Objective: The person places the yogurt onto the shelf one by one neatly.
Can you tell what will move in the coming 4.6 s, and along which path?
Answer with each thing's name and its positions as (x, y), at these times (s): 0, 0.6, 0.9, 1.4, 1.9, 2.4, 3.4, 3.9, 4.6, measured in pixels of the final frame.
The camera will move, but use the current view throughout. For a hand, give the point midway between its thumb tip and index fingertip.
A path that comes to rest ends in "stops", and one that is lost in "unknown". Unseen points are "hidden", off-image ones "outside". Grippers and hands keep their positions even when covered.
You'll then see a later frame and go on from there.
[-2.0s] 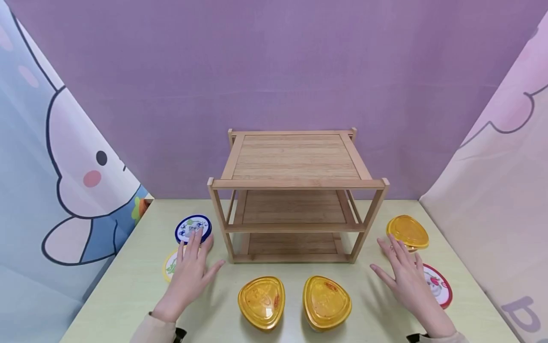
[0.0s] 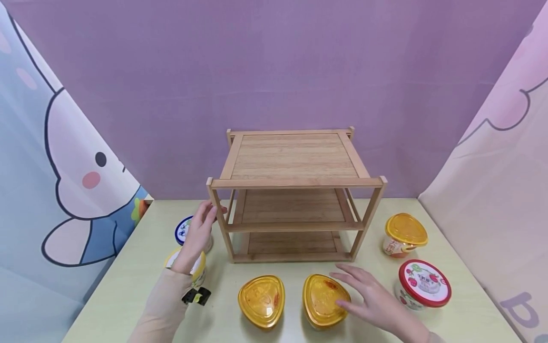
peach yogurt cup with orange lid: (326, 301) (326, 301) (325, 294) (325, 282) (326, 278) stops
right hand: (331, 290) (317, 305) (316, 297) (317, 281) (318, 274) (326, 277) (330, 284) stops

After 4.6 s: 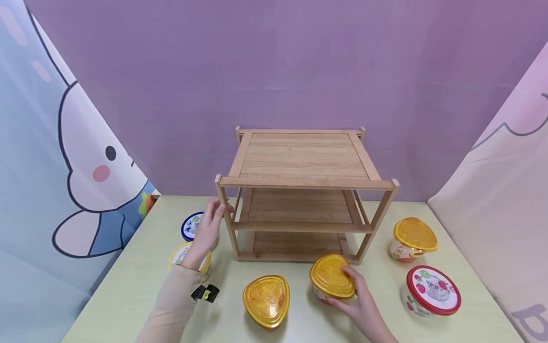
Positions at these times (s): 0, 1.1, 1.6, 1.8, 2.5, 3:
peach yogurt cup with orange lid: (332, 279) (333, 268) (329, 254) (325, 244) (304, 203) (289, 174)
right hand: (334, 284) (335, 274) (332, 256) (329, 247) (309, 203) (296, 168)

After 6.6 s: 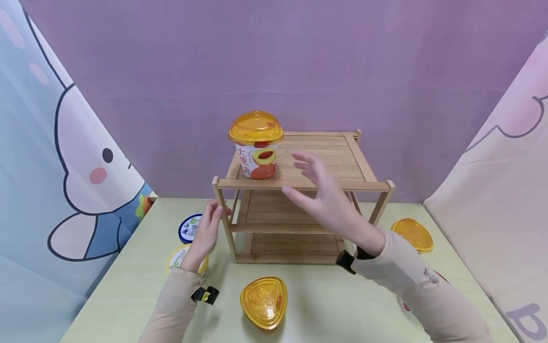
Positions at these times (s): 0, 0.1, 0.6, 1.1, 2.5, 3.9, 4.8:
peach yogurt cup with orange lid: (265, 303) (265, 303) (265, 303) (265, 303) (265, 300) (276, 285) (280, 279)
right hand: (286, 172) (285, 182) (276, 229) (268, 260) (262, 309) (272, 292) (279, 285)

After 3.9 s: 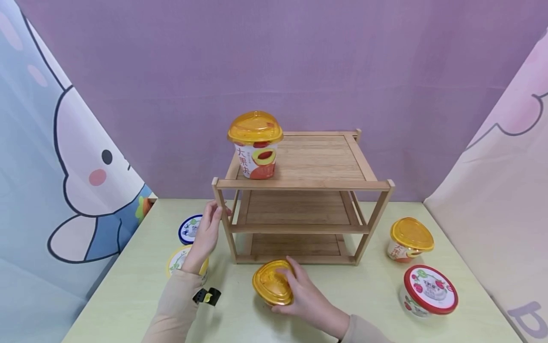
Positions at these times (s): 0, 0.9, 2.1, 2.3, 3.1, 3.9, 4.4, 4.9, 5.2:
peach yogurt cup with orange lid: (277, 285) (281, 280) (284, 278) (284, 278) (284, 278) (294, 268) (304, 258) (313, 243) (317, 233)
right hand: (272, 292) (280, 285) (285, 283) (285, 284) (285, 284) (296, 270) (307, 259) (319, 242) (325, 232)

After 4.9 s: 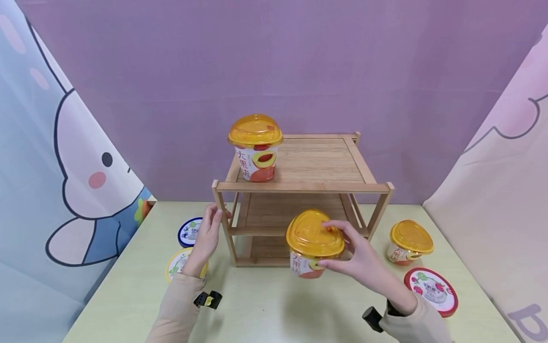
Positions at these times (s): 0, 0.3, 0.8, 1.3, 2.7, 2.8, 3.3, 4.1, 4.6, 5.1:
peach yogurt cup with orange lid: (313, 245) (318, 236) (322, 217) (331, 196) (343, 146) (345, 146) (348, 148) stops
right hand: (319, 244) (325, 234) (329, 216) (339, 187) (351, 131) (352, 130) (354, 134) (356, 136) (356, 137) (362, 135)

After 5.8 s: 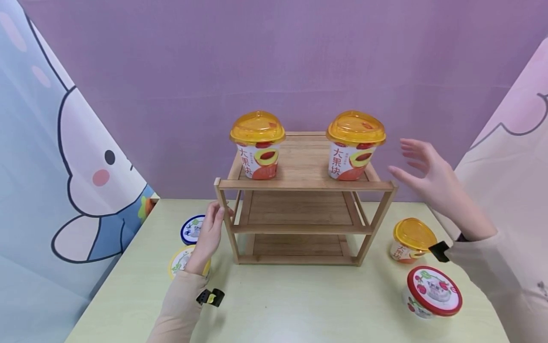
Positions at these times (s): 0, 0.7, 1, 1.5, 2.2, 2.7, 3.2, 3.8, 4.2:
right hand: (393, 155) (408, 199) (412, 218) (416, 247) (428, 274) (433, 286) (427, 292) (424, 294) (429, 292)

